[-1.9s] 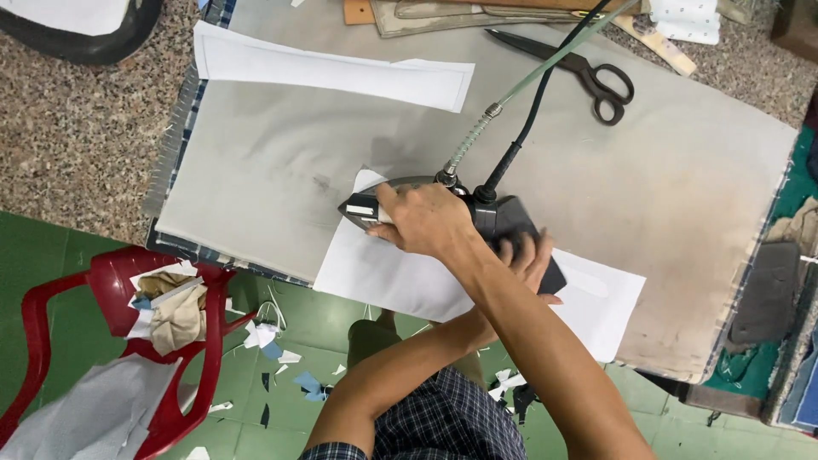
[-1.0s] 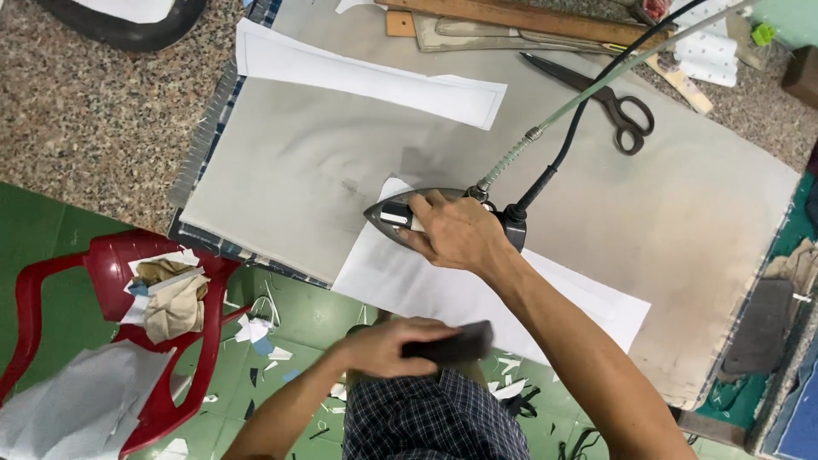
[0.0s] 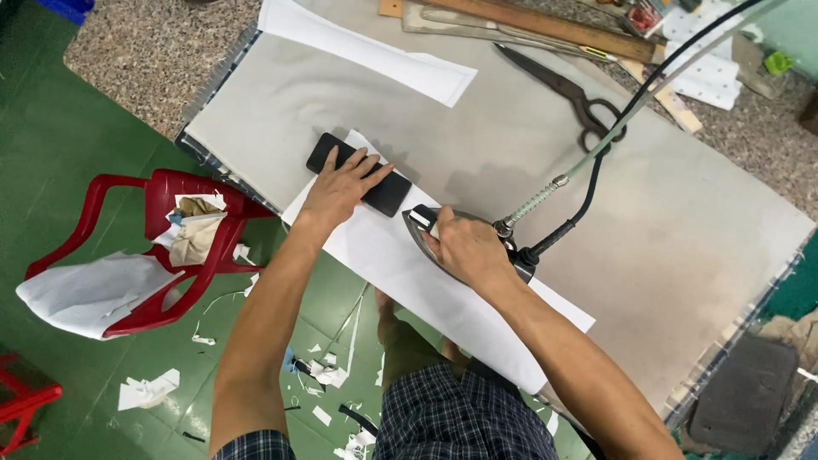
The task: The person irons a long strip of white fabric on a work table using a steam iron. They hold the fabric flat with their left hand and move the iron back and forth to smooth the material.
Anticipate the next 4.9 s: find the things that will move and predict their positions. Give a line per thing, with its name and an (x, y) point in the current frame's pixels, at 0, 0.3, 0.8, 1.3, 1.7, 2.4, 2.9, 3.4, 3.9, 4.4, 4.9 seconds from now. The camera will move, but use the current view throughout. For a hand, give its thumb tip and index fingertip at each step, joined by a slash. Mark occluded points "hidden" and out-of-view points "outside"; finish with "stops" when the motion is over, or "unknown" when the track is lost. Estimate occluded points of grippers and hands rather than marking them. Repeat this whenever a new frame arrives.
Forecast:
steam iron: (465, 245) (507, 275) (534, 299) (530, 298) (531, 298) (530, 296) (531, 298) (533, 300) (512, 268) (452, 224) (438, 215)
black phone-like slab: (359, 174) (389, 197) (391, 200) (386, 198) (388, 199) (387, 200) (385, 197) (380, 186) (331, 148) stops
left hand: (358, 199)/(391, 166) (385, 225)/(418, 190) (386, 228)/(417, 188) (378, 211)/(407, 186) (381, 210)/(409, 188) (379, 209)/(409, 188) (376, 218)/(405, 187) (372, 206)/(403, 173) (327, 178)/(354, 132) (330, 176)/(358, 132) (330, 161)/(359, 133)
right hand: (429, 239)/(450, 234) (471, 264)/(491, 262) (496, 284)/(515, 283) (492, 288)/(514, 282) (495, 288)/(516, 279) (495, 288)/(515, 279) (493, 290)/(514, 282) (496, 290)/(516, 278) (475, 264)/(497, 253) (418, 219)/(442, 208) (407, 208)/(426, 190)

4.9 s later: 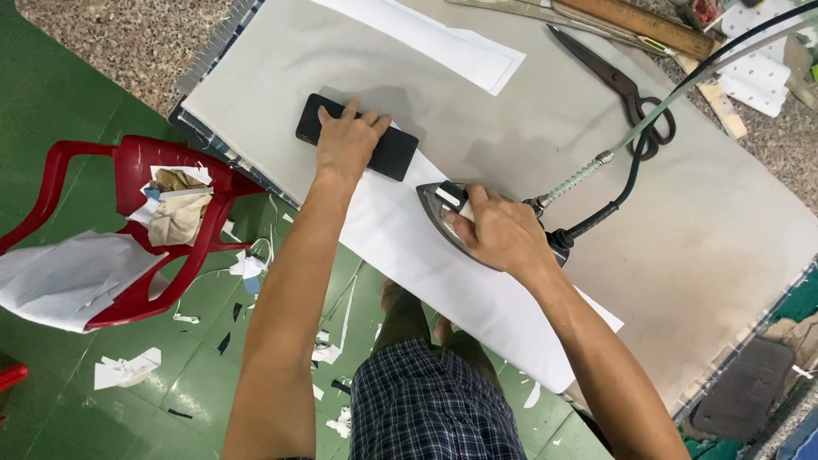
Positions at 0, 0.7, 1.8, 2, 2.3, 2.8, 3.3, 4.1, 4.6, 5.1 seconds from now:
steam iron: (486, 226) (523, 267) (617, 337) (614, 337) (612, 338) (598, 332) (597, 328) (684, 378) (729, 349) (630, 315)
black phone-like slab: (357, 137) (401, 175) (474, 232) (428, 194) (389, 152) (386, 151) (383, 152) (540, 285) (601, 352) (621, 365)
left hand: (352, 151)/(385, 121) (398, 206)/(432, 165) (464, 260)/(501, 222) (423, 223)/(459, 182) (386, 184)/(417, 139) (382, 182)/(413, 136) (383, 183)/(413, 136) (542, 301)/(571, 278) (603, 376)/(634, 353) (622, 388)/(658, 369)
right hand: (453, 218)/(470, 196) (492, 257)/(516, 246) (579, 332)/(598, 323) (576, 331)/(596, 320) (587, 338)/(619, 313) (607, 346)/(626, 330) (554, 319)/(577, 311) (663, 379)/(673, 356) (741, 331)/(744, 306) (616, 304)/(622, 274)

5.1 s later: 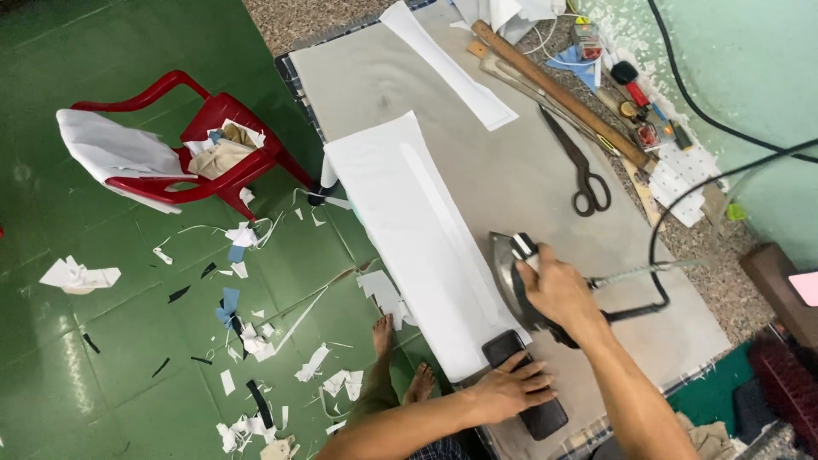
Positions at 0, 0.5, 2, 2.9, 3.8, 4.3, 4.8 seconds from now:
steam iron: (532, 286) (466, 240) (450, 210) (447, 203) (421, 156) (531, 202) (609, 347)
black phone-like slab: (524, 385) (505, 333) (491, 311) (489, 303) (488, 311) (428, 197) (505, 248)
left hand: (518, 411)/(554, 394) (504, 350)/(528, 347) (494, 359)/(520, 326) (491, 346)/(520, 313) (482, 320)/(485, 329) (420, 222)/(455, 212) (500, 271)/(527, 253)
right hand: (522, 264)/(536, 256) (449, 210)/(468, 214) (434, 186)/(455, 192) (433, 182)/(457, 189) (403, 133)/(427, 140) (511, 182)/(535, 192) (611, 335)/(647, 344)

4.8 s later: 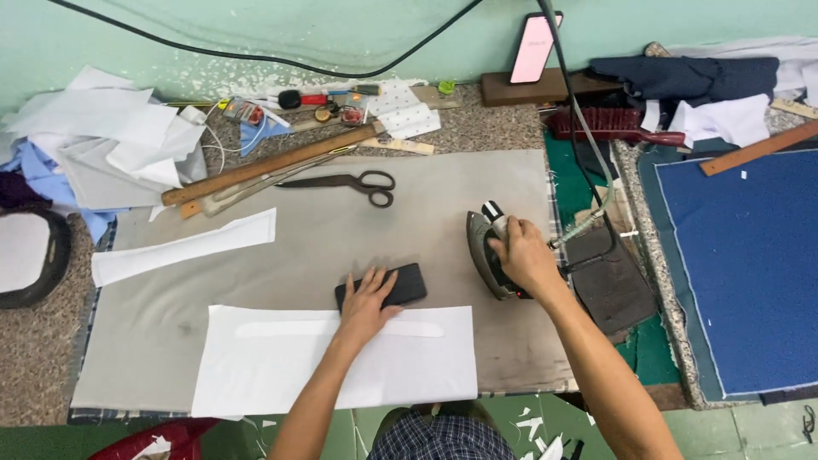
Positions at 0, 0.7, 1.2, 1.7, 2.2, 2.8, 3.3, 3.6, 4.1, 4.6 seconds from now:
steam iron: (500, 253) (502, 253) (514, 298) (514, 308) (517, 293) (516, 292) (427, 322) (411, 327) stops
black phone-like slab: (381, 290) (417, 246) (362, 265) (344, 275) (345, 274) (345, 272) (290, 277) (261, 293) stops
left hand: (399, 307)/(395, 272) (437, 258)/(426, 229) (372, 286)/(375, 251) (363, 290)/(355, 258) (363, 290)/(355, 259) (364, 289)/(356, 256) (308, 292)/(301, 261) (283, 305)/(271, 276) stops
right hand: (491, 248)/(510, 222) (489, 240)/(505, 234) (510, 283)/(522, 280) (506, 285)/(528, 280) (508, 272)/(528, 267) (507, 274)/(525, 269) (419, 321)/(416, 315) (400, 333)/(399, 321) stops

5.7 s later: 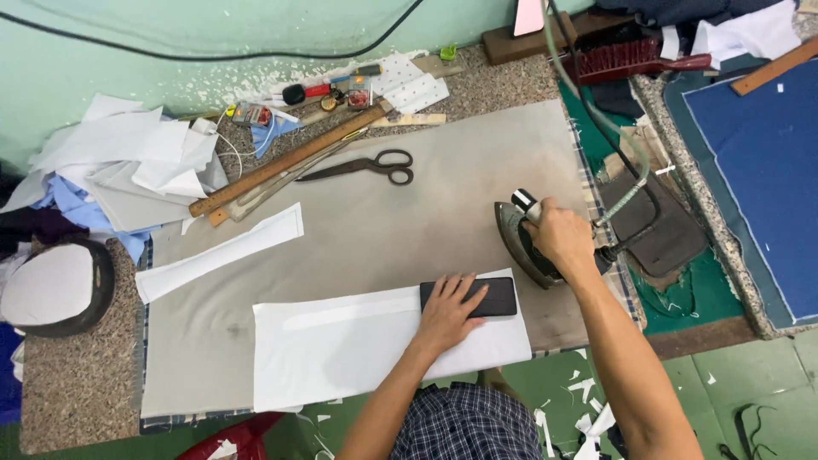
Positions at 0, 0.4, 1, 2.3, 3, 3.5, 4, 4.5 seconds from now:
steam iron: (539, 240) (542, 246) (421, 291) (380, 308) (464, 282) (479, 287) (472, 283) (445, 287)
black phone-like slab: (468, 298) (380, 314) (283, 325) (279, 329) (373, 305) (406, 303) (403, 303) (284, 338)
left hand: (482, 325)/(485, 293) (396, 332)/(399, 300) (306, 339)/(291, 308) (304, 342)/(283, 309) (384, 326)/(387, 296) (420, 327)/(424, 295) (421, 325)/(425, 293) (306, 353)/(299, 312)
right hand: (529, 232)/(546, 217) (524, 228)/(546, 214) (414, 303)/(413, 291) (361, 322)/(365, 308) (459, 276)/(454, 262) (455, 276)/(473, 248) (496, 313)/(491, 271) (420, 307)/(420, 277)

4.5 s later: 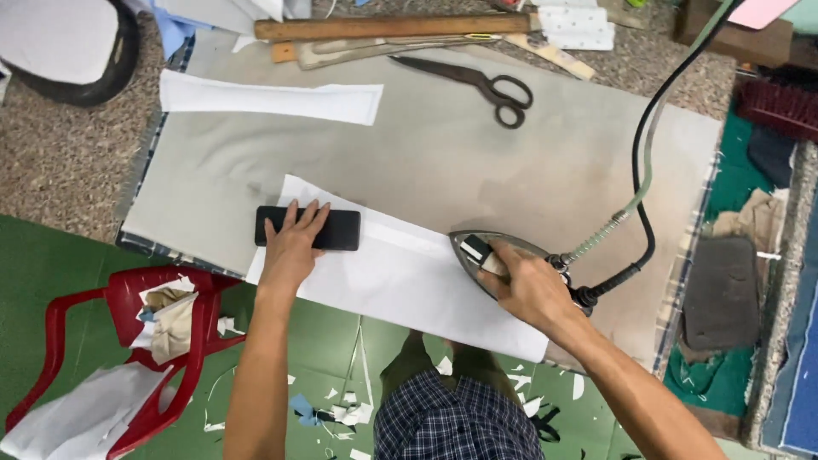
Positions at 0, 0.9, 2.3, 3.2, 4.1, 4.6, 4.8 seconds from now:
steam iron: (514, 271) (444, 259) (391, 234) (392, 236) (449, 262) (489, 273) (491, 273)
black phone-like slab: (308, 229) (324, 228) (275, 211) (283, 211) (287, 222) stops
left hand: (323, 255)/(334, 210) (334, 254)/(345, 208) (290, 235)/(297, 190) (296, 237)/(304, 193) (575, 317)/(526, 287) (599, 330)/(561, 303) (598, 333)/(574, 311)
right hand: (479, 278)/(488, 245) (411, 259)/(428, 247) (359, 240)/(363, 212) (362, 240)/(372, 216) (415, 257)/(435, 244) (453, 268)/(472, 253) (455, 271)/(477, 255)

